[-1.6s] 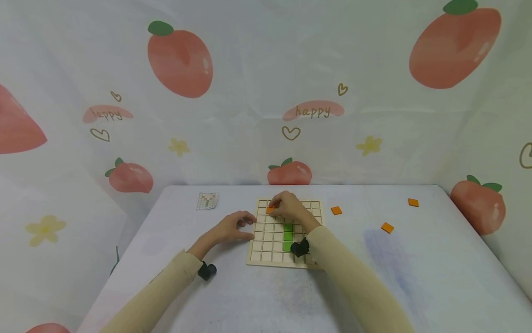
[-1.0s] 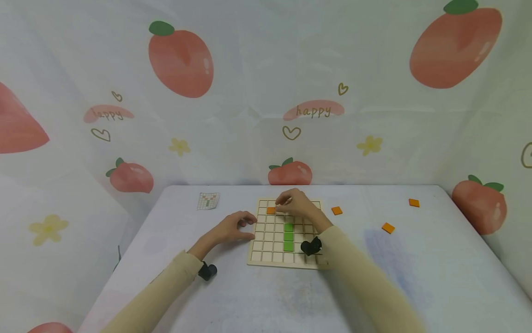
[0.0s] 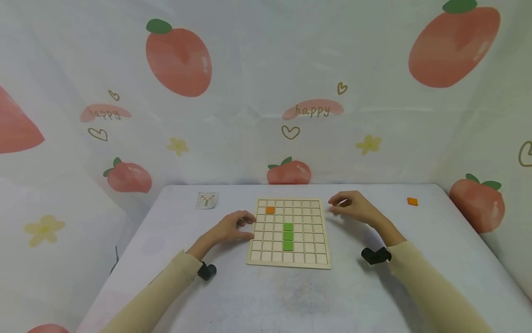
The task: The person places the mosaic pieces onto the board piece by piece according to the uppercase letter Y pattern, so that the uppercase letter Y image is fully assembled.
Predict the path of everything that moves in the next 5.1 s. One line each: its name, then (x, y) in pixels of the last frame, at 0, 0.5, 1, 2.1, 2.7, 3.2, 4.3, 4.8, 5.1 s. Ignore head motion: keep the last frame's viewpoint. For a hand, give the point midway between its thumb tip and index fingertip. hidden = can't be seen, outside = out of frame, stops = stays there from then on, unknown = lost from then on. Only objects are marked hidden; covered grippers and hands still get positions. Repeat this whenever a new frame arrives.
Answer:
orange square mosaic tile: (336, 210) (336, 210) (336, 210) (337, 209) (330, 212) (315, 216) (290, 217) (281, 217) (279, 217)
right hand: (328, 208) (337, 209) (335, 210) (336, 212) (328, 216) (311, 220) (286, 219) (277, 219) (275, 220)

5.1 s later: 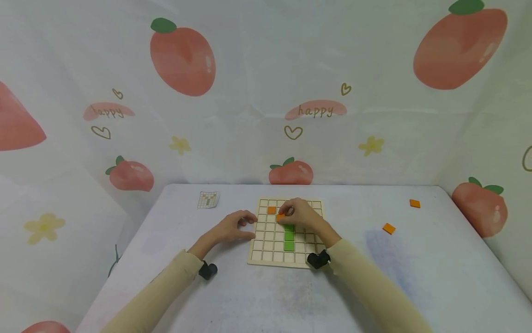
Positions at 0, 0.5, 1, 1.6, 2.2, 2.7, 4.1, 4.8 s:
right hand: (277, 220) (276, 220) (276, 220) (291, 216) (335, 221) (361, 224) (387, 233) (381, 229)

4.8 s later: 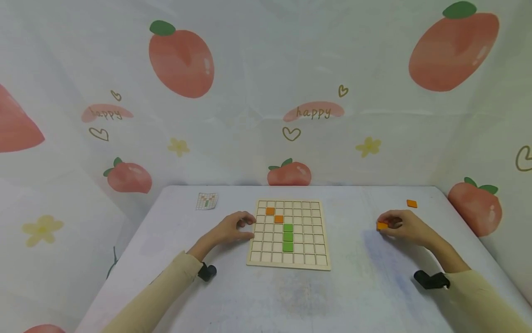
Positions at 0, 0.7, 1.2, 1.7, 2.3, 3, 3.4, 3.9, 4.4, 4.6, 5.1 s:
orange square mosaic tile: (382, 226) (352, 218) (328, 218) (308, 218) (298, 219) stops
right hand: (379, 229) (350, 222) (325, 221) (304, 221) (294, 221) (293, 222) (300, 219) (326, 218) (358, 222) (370, 222) (393, 217)

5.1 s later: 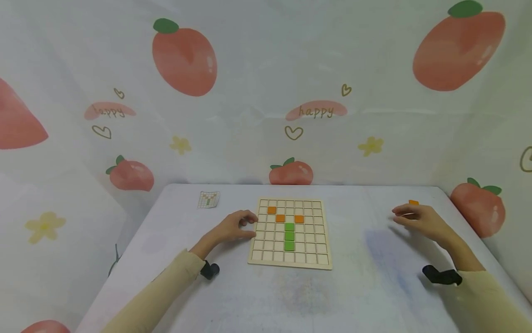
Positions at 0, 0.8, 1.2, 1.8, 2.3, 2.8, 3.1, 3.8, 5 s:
orange square mosaic tile: (414, 203) (414, 203) (414, 203) (412, 204) (410, 205) (399, 206) (391, 210) (357, 211) (312, 210)
right hand: (395, 217) (417, 207) (415, 205) (412, 206) (410, 207) (399, 208) (391, 212) (356, 214) (309, 213)

